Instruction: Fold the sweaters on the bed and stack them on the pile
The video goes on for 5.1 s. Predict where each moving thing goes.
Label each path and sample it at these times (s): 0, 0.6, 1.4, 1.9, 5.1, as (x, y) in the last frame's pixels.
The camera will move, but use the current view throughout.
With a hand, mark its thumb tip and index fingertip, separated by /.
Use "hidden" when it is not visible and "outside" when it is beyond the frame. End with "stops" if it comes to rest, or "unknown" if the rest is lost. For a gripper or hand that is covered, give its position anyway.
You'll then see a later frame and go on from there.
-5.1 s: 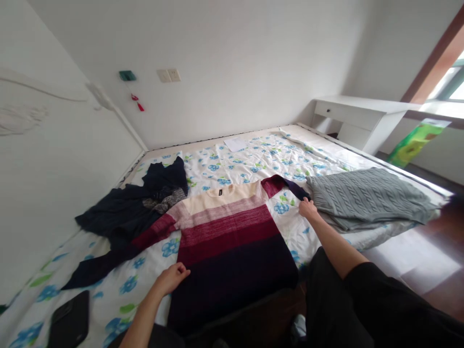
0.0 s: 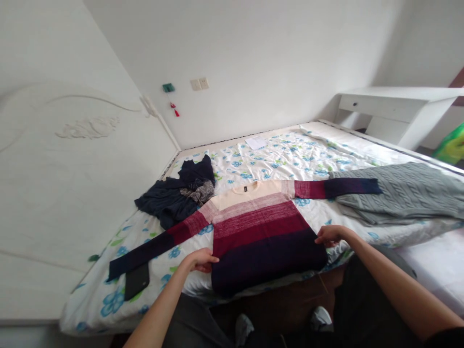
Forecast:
left hand: (224, 264)/(216, 265) (220, 270)/(216, 267) (214, 227)/(216, 228) (200, 213)/(198, 214) (225, 226)/(224, 226)
right hand: (311, 246)/(325, 244) (310, 240)/(320, 239) (302, 222)/(304, 221) (301, 199)/(301, 197) (288, 209)/(283, 206)

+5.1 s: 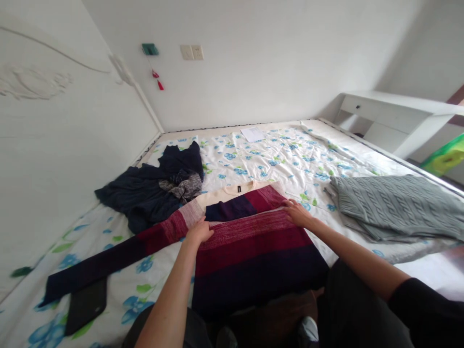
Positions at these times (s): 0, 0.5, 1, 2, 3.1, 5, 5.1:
left hand: (212, 232)/(211, 231) (214, 231)/(214, 224) (217, 240)/(213, 231) (219, 244)/(214, 240) (217, 243)/(211, 241) (197, 230)/(196, 226) (176, 235)/(173, 234)
right hand: (287, 216)/(281, 212) (287, 208)/(284, 208) (289, 215)/(288, 210) (296, 206)/(295, 206) (291, 208)/(292, 211) (284, 209)/(280, 197) (284, 210)/(280, 200)

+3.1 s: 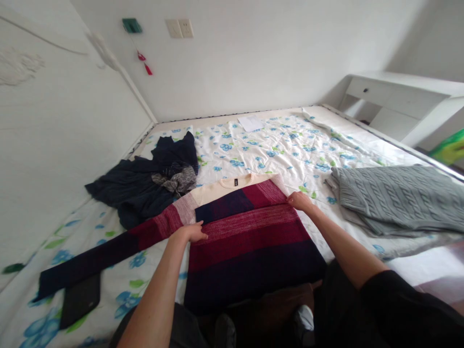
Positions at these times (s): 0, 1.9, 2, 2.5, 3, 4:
left hand: (210, 239)/(205, 236) (189, 226)/(188, 222) (166, 232)/(164, 231) (78, 269)/(86, 263) (185, 191)/(193, 172) (198, 236)/(201, 227)
right hand: (288, 201)/(289, 204) (281, 203)/(277, 190) (280, 204)/(276, 193) (275, 217)/(270, 212) (278, 225)/(272, 221) (269, 182)/(267, 177)

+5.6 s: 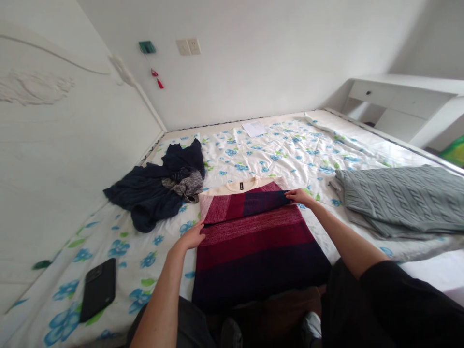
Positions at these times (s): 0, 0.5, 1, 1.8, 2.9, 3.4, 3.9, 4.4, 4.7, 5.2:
right hand: (286, 196)/(284, 195) (292, 197)/(288, 193) (291, 197)/(293, 194) (289, 194)/(291, 197) (287, 194)/(291, 199) (289, 196)/(292, 197) (286, 203)/(280, 201) (288, 201)/(284, 202) stops

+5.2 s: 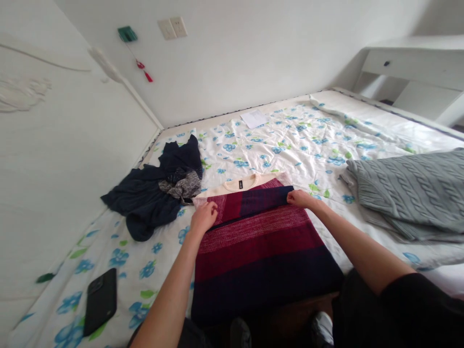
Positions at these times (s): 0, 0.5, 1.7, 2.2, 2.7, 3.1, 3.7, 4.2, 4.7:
left hand: (214, 211)/(217, 210) (209, 212)/(205, 203) (208, 212)/(203, 203) (209, 201)/(204, 193) (207, 200)/(204, 192) (206, 200)/(201, 192) (207, 196)/(200, 190) (220, 195)/(213, 189) (213, 197)/(206, 190)
right hand: (290, 201)/(288, 204) (290, 201)/(288, 204) (277, 189)/(281, 179) (277, 188)/(282, 178) (270, 184)/(277, 175) (274, 183)/(280, 175) (276, 183)/(281, 175) (276, 183)/(281, 175) (259, 184)/(264, 174)

